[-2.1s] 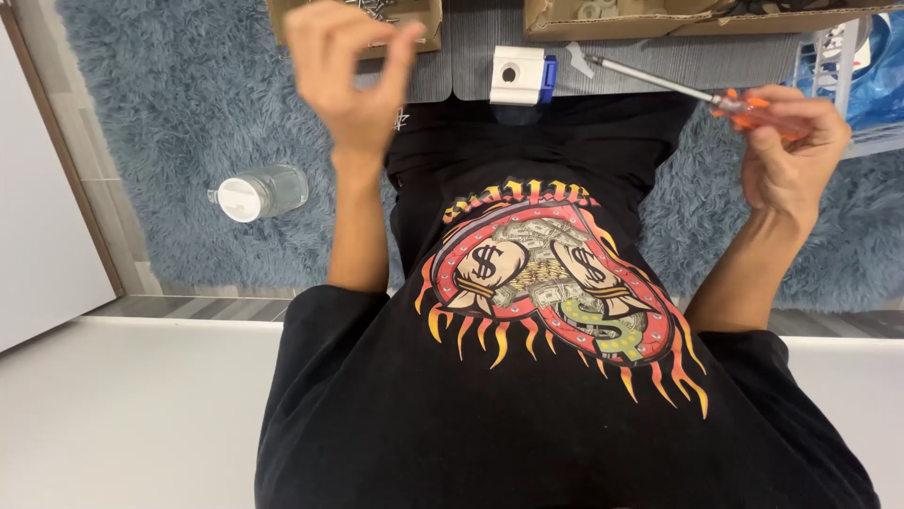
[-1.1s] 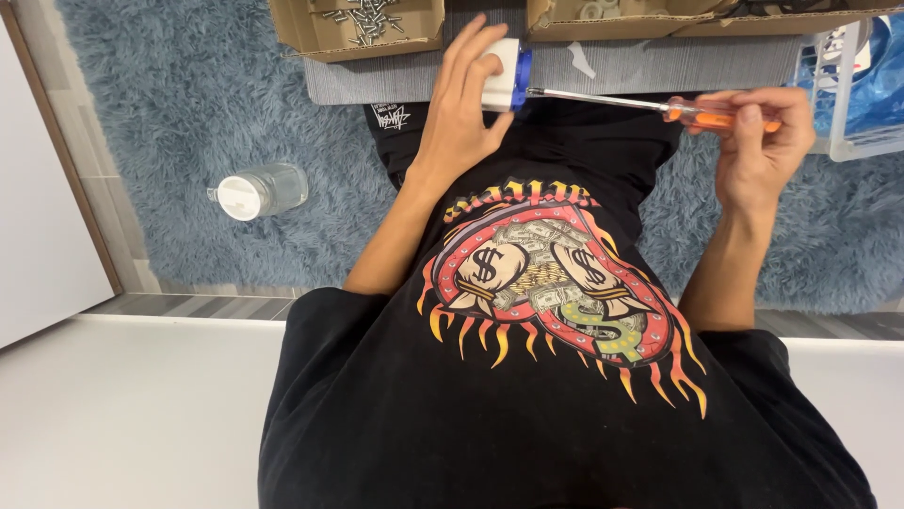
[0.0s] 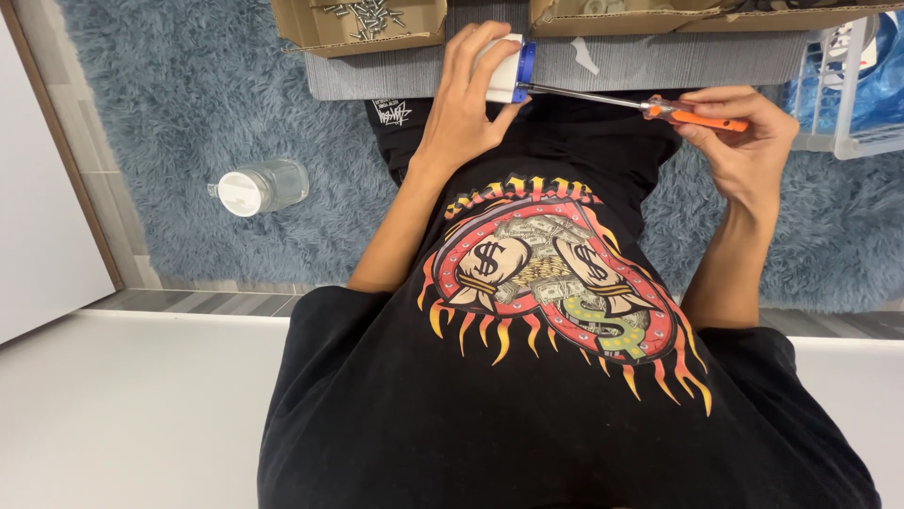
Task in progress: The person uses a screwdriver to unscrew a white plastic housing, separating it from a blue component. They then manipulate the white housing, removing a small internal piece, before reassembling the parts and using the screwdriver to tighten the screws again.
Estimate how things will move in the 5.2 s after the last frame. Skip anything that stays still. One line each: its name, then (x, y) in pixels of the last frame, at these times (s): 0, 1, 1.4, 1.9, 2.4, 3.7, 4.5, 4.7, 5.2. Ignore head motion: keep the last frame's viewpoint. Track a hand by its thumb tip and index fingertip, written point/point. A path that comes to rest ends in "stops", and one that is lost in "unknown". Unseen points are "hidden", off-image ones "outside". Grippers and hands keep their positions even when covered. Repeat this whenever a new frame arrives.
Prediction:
right hand: (677, 127)/(700, 112) (706, 87)/(679, 106) (683, 116)/(695, 107) (697, 98)/(690, 100) (693, 102)/(688, 90) (683, 125)/(698, 87) (696, 101)/(693, 97) (681, 121)/(702, 101) (677, 121)/(693, 102)

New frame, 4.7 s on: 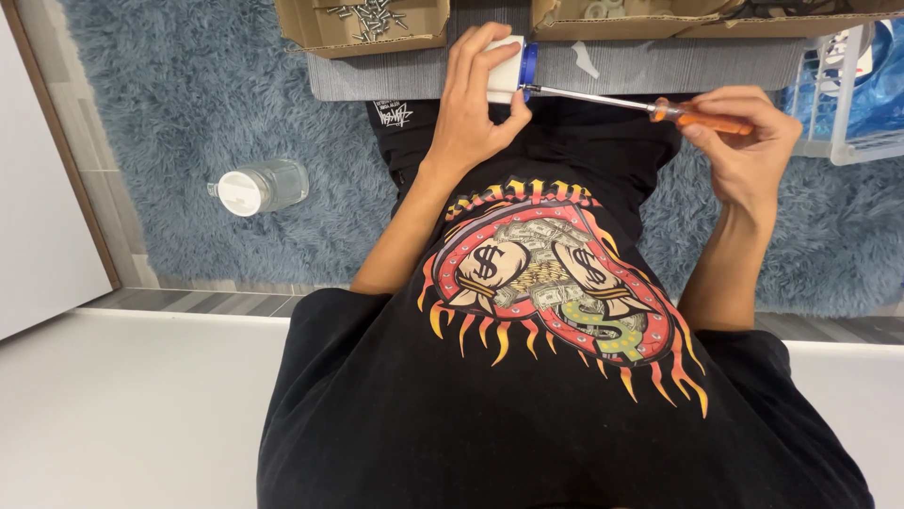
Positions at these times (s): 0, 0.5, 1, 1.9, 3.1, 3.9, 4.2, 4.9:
orange-handled screwdriver: (647, 107) (646, 108) (649, 114) (680, 99) (676, 104) (654, 102) (654, 102) (645, 105)
small silver screw: (525, 88) (525, 87) (528, 86) (434, 22) hidden hidden hidden hidden
left hand: (517, 91)/(515, 48) (520, 90)/(515, 53) (524, 87)/(514, 50) (422, 24)/(429, 24) (525, 87)/(495, 46) (522, 88)/(521, 65) (520, 85)/(529, 68) (516, 87)/(532, 68)
right hand: (682, 125)/(703, 106) (678, 125)/(694, 106) (701, 110)/(690, 105) (728, 133)/(729, 101) (771, 104)/(763, 99) (744, 101)/(737, 95) (741, 102)/(732, 97) (686, 127)/(710, 108)

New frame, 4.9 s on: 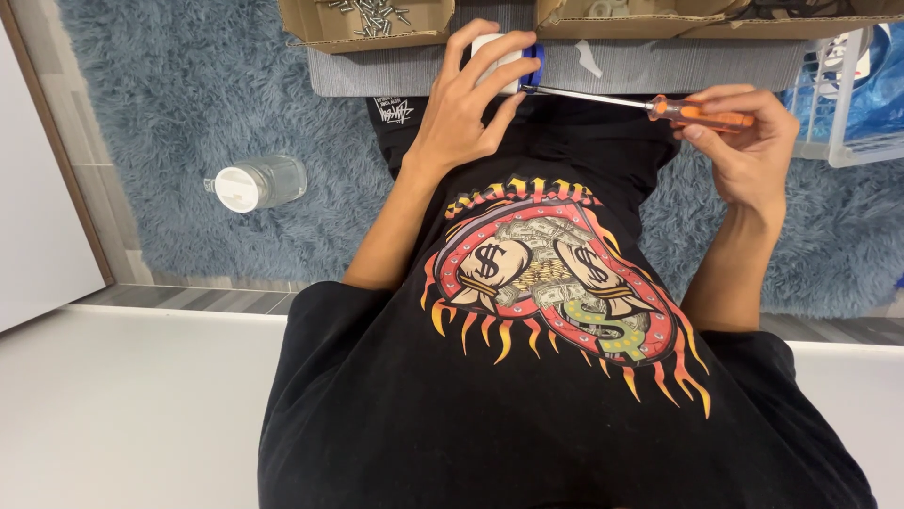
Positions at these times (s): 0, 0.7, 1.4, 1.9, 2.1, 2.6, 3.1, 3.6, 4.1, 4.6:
right hand: (686, 129)/(710, 110) (695, 108)/(705, 98) (693, 104)/(695, 104) (688, 127)/(703, 94) (702, 91)/(690, 100) (688, 128)/(706, 94) (687, 118)/(708, 100) (695, 110)/(702, 104) (682, 128)/(706, 91) (686, 120)/(700, 107)

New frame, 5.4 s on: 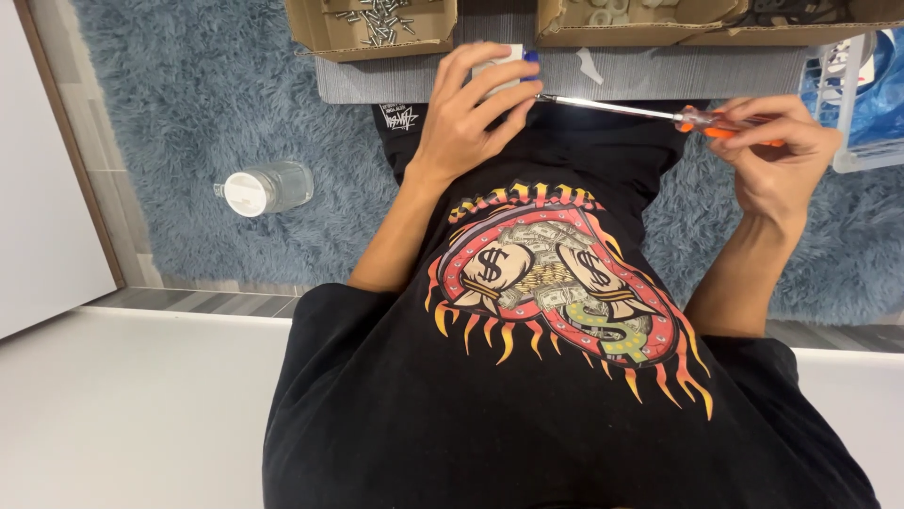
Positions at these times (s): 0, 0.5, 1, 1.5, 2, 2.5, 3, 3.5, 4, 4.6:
orange-handled screwdriver: (671, 117) (694, 100) (693, 101) (674, 106) (662, 105) (653, 108) (647, 115) (649, 107) (643, 114) (648, 108)
small silver screw: (537, 96) (401, 7) hidden hidden hidden hidden hidden hidden hidden hidden
left hand: (533, 94)/(536, 88) (396, 6)/(384, 22) (542, 103)/(509, 31) (531, 94)/(512, 61) (533, 97)/(533, 70) (533, 99)/(533, 78) (530, 99)/(538, 78) (528, 100)/(537, 80) stops
right hand: (709, 139)/(729, 136) (744, 136)/(757, 122) (776, 108)/(788, 98) (756, 109)/(764, 103) (740, 110)/(747, 101) (732, 106)/(734, 100) (716, 105)/(697, 119) (692, 123)/(709, 105) (713, 89)/(696, 100) (690, 127)/(708, 98)

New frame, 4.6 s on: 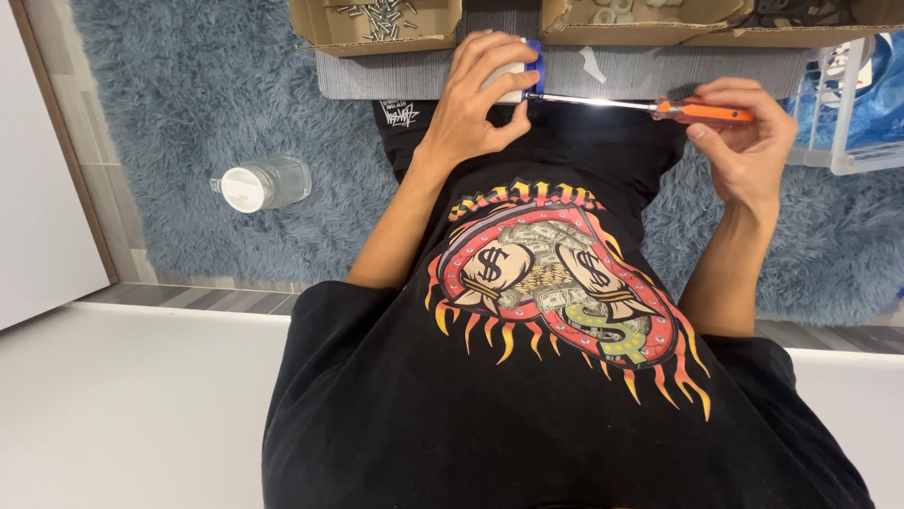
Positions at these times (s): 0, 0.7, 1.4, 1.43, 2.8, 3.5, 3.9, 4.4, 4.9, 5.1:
orange-handled screwdriver: (650, 107) (653, 104) (651, 104) (652, 104) (653, 108) (653, 109) (665, 108) (694, 88) (684, 70) (679, 66)
white plastic housing: (508, 73) (509, 72) (507, 72) (508, 72) (507, 72) (508, 72) (509, 72) (494, 71) (489, 76) (489, 76)
small silver screw: (530, 96) (531, 95) (530, 94) (530, 94) (530, 94) (529, 94) (532, 96) (470, 58) (386, 7) (374, 7)
left hand: (524, 97)/(534, 81) (523, 96)/(533, 82) (521, 94)/(534, 83) (521, 94)/(534, 83) (523, 95)/(534, 84) (525, 95)/(535, 83) (534, 91)/(532, 80) (528, 84)/(525, 82) (380, 10)/(379, 14) (375, 8)/(373, 22)
right hand: (691, 127)/(710, 99) (698, 122)/(713, 95) (693, 122)/(714, 99) (702, 116)/(710, 95) (686, 123)/(704, 105) (692, 124)/(702, 106) (699, 127)/(715, 113) (728, 107)/(752, 81) (701, 90)/(723, 78) (695, 82)/(712, 75)

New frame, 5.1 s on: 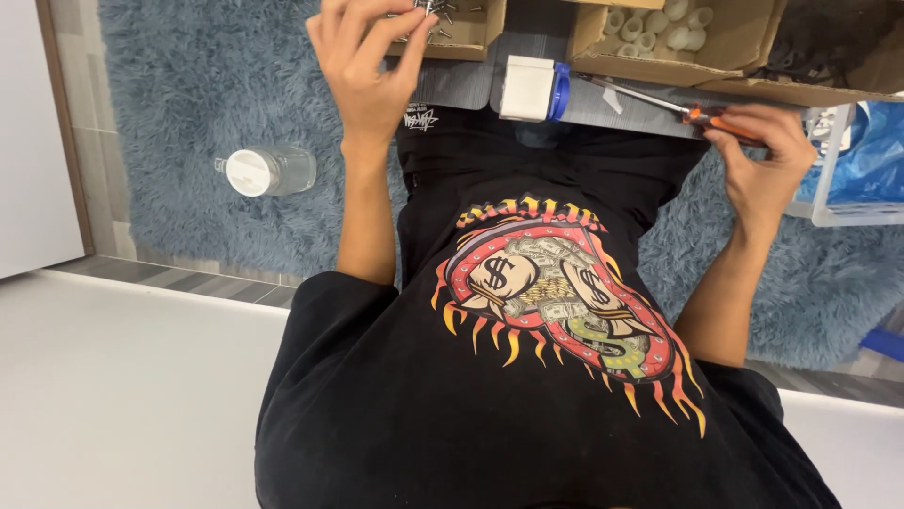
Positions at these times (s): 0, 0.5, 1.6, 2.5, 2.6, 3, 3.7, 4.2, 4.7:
orange-handled screwdriver: (681, 110) (682, 115) (682, 115) (682, 115) (682, 115) (682, 115) (682, 115) (679, 126) (694, 132)
blue socket component with black core: (559, 92) (562, 87) (585, 131) (710, 148) (713, 142) (727, 149) (659, 80) (606, 79) (598, 97)
black rubber gasket: hidden hidden (583, 128) outside outside hidden hidden hidden hidden
left hand: (428, 9)/(425, 22) (537, 101)/(533, 90) (561, 114)/(587, 99) (884, 64)/outside outside (836, 110)/(841, 80) (667, 118)/(701, 34) (655, 123)/(655, 31) (630, 104)/(648, 68)
right hand: (705, 122)/(721, 118) (646, 122)/(666, 112) (570, 156)/(606, 125) (686, 171)/(755, 131) (686, 169)/(751, 135) (697, 174)/(773, 136) (659, 121)/(673, 106) (696, 119)/(675, 108) (719, 115)/(702, 120)

